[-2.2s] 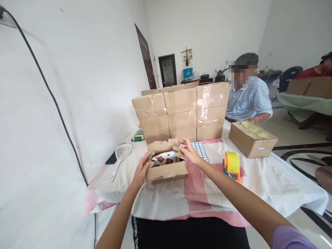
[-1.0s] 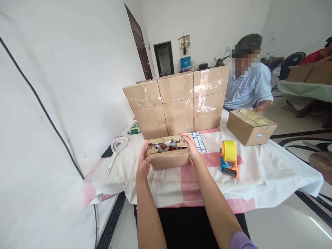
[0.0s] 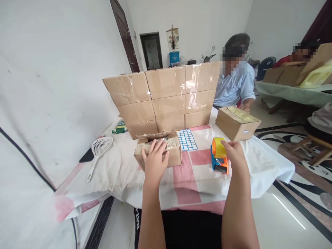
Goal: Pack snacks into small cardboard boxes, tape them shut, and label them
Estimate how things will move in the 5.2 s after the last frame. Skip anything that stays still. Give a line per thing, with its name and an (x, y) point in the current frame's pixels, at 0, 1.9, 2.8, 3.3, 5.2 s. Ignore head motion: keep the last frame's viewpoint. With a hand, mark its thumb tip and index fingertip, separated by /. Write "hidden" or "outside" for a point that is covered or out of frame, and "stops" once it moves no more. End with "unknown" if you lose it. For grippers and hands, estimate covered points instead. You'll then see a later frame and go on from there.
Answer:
orange and blue tape dispenser with yellow roll: (219, 155) hidden (197, 153) (195, 155) (195, 158)
left hand: (169, 152)/(170, 143) (167, 153)/(171, 150) (196, 172)/(194, 155) (193, 170)/(194, 159) (186, 160)/(188, 160)

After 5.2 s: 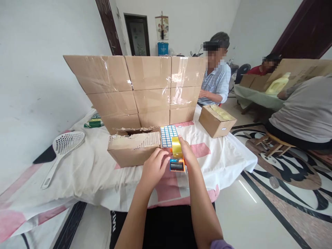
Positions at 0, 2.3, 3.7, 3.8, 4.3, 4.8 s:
orange and blue tape dispenser with yellow roll: (177, 154) (182, 147) (180, 151) (181, 151) (177, 153) (183, 162)
left hand: (168, 157)/(170, 157) (179, 162)/(175, 161) (180, 183)/(175, 182) (179, 182)/(177, 183) (174, 180)/(173, 183) (174, 186)/(168, 195)
right hand: (178, 133)/(174, 142) (191, 134)/(187, 142) (185, 135)/(181, 142) (181, 137)/(179, 141) (177, 140)/(173, 140) (183, 142)/(178, 146)

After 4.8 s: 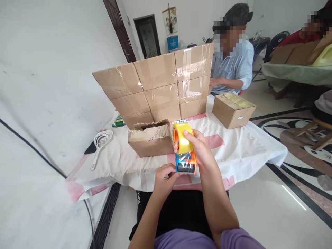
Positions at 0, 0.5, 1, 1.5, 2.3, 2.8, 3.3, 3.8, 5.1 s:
orange and blue tape dispenser with yellow roll: (184, 148) (191, 138) (180, 146) (178, 145) (174, 152) (169, 161) (171, 166) (179, 165) hidden
left hand: (182, 172)/(177, 179) (181, 177)/(182, 181) (176, 168)/(175, 173) (172, 171)/(173, 173) (170, 175)/(171, 179) (167, 187)/(167, 195) (163, 190)/(164, 193) (162, 190)/(159, 199) (170, 196)/(164, 208)
right hand: (183, 131)/(181, 135) (191, 127)/(190, 126) (183, 126)/(180, 133) (184, 125)/(177, 131) (179, 134)/(172, 137) (173, 142)/(169, 145) (177, 149)/(164, 155) (184, 160)/(179, 161) unknown

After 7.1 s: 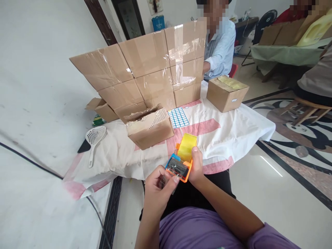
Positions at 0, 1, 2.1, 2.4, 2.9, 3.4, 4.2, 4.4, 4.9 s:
orange and blue tape dispenser with yellow roll: (183, 157) hidden (197, 111) stops
strip of clear tape: hidden (172, 177) (151, 163) (157, 165) (146, 148) (142, 119) (143, 122) (142, 123) hidden
left hand: (176, 174)/(169, 185) (169, 168)/(168, 177) (153, 161)/(156, 162) (155, 162)/(159, 162) (138, 149)/(136, 146) (138, 126)/(141, 120) (143, 130)/(145, 124) stops

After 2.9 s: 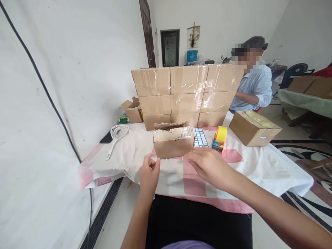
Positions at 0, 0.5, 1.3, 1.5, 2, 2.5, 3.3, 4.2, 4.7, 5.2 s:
small cardboard box with torn flaps: (174, 141) (174, 140) (173, 142) (172, 142) (173, 141) (168, 142) (167, 142) (164, 141) (163, 141) (160, 140)
strip of clear tape: (170, 158) (171, 130) (169, 133) (168, 133) hidden hidden hidden hidden hidden hidden
small blue-bordered label sticker: hidden hidden hidden hidden hidden hidden hidden (198, 143) (188, 140) (185, 139)
left hand: (161, 157)/(158, 154) (166, 135)/(168, 130) (168, 140)/(170, 135) (169, 140)/(170, 135) (169, 141)/(171, 135) (159, 144)/(163, 138) (158, 144)/(163, 137) (158, 145)/(163, 136) (159, 145)/(163, 136) (155, 144)/(158, 136)
right hand: (189, 158)/(186, 163) (182, 128)/(172, 120) (171, 130)/(165, 126) (170, 131)/(166, 126) (186, 122)/(190, 119) (192, 132)/(200, 128) unknown

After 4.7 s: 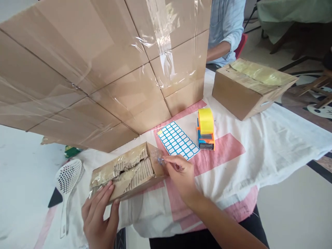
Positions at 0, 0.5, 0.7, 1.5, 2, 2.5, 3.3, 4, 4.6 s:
small cardboard box with torn flaps: (127, 174) (125, 173) (124, 173) (123, 171) (122, 172) (120, 173) (118, 175) stops
sheet of blue-bordered labels: (177, 142) (177, 142) (177, 142) (177, 142) (177, 142) (177, 142) (177, 142) (175, 144) (172, 149)
small blue-bordered label sticker: (161, 160) (155, 163) (155, 162) (155, 160) (152, 159) (150, 161) (152, 161) hidden hidden
left hand: (117, 197)/(113, 184) (111, 196)/(107, 185) (111, 197)/(106, 186) (112, 195)/(106, 184) (112, 196)/(106, 185) (111, 194)/(108, 185) (112, 196)/(107, 187) stops
right hand: (167, 162)/(162, 160) (165, 171)/(158, 153) (166, 172)/(160, 152) (161, 177)/(155, 155) (158, 180)/(153, 156) (156, 185)/(152, 157) (158, 174)/(156, 164) (168, 139)/(172, 126) (170, 141)/(166, 136)

